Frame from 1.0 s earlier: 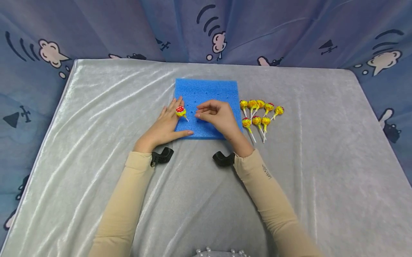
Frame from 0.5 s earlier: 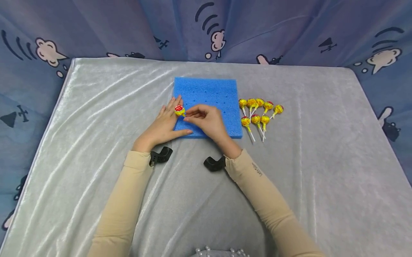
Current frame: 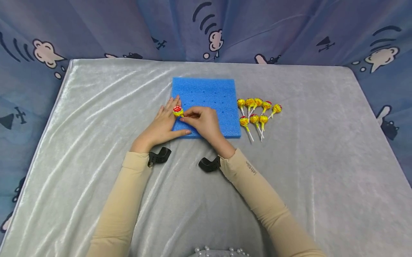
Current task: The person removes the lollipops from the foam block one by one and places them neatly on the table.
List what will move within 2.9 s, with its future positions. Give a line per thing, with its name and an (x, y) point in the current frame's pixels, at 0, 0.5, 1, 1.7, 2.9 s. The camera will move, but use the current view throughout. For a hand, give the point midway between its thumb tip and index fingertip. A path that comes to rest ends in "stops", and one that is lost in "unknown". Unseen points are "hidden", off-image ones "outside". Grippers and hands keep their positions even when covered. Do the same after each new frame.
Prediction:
yellow lollipop with white stick: (178, 112) (190, 108) (194, 105) (215, 116) (280, 121)
right hand: (189, 117) (195, 115) (198, 113) (219, 126) (283, 129)

